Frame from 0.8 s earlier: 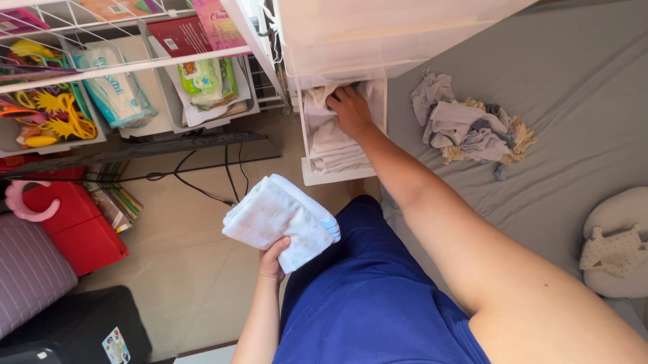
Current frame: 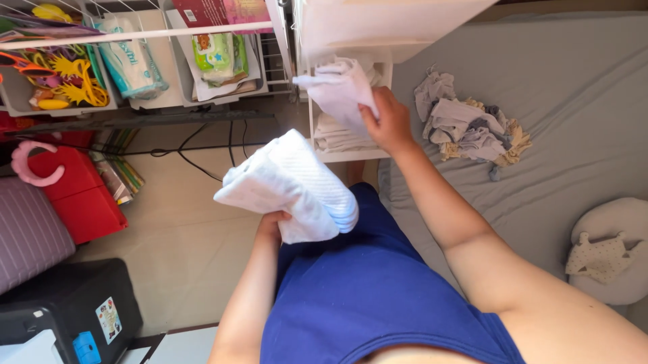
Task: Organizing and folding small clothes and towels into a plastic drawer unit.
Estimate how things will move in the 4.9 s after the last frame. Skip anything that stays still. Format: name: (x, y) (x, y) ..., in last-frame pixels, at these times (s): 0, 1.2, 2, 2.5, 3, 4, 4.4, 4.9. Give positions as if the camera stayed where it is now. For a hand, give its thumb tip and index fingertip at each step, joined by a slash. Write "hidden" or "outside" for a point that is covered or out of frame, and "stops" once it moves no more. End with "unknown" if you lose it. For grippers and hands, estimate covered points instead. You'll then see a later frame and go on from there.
stack of folded light blue cloths: (291, 187) (252, 201) (253, 185) (249, 185) (239, 194) (425, 162) (453, 163) (419, 68)
folded pale lavender cloth: (339, 91) (298, 187) (301, 169) (298, 164) (292, 166) (430, 78) (461, 66) (522, 20)
translucent plastic drawer of white clothes: (349, 121) (340, 101) (324, 96) hidden hidden hidden hidden hidden
translucent plastic drawer of patterned and striped cloths: hidden hidden (343, 50) (376, 55) (376, 66) (362, 110) stops
left hand: (288, 212)/(294, 187) (244, 225)/(254, 196) (241, 210)/(251, 182) (232, 200)/(243, 177) (243, 206)/(252, 176) (394, 217)/(355, 84) (403, 228)/(390, 92) (391, 118)/(378, 65)
right hand: (361, 104)/(366, 92) (339, 129)/(337, 113) (349, 60)/(348, 49) (357, 114)/(357, 106) (359, 118)/(359, 115) (432, 229)/(416, 134) (405, 179)/(427, 104) (396, 110)/(407, 81)

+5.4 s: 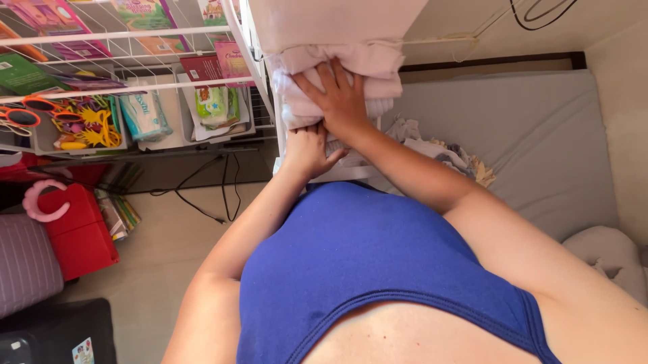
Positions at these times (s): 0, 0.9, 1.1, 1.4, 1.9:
stack of folded light blue cloths: (334, 101) (327, 81) (329, 81) (331, 81) (339, 75)
left hand: (346, 153)/(324, 121) (312, 110)/(297, 69) (314, 109)/(295, 70) (300, 116)/(301, 64) (312, 142)/(309, 73)
right hand: (319, 96)/(295, 70) (339, 75)/(349, 41) (319, 55)/(338, 43) (320, 70)/(353, 39) (345, 160)/(345, 105)

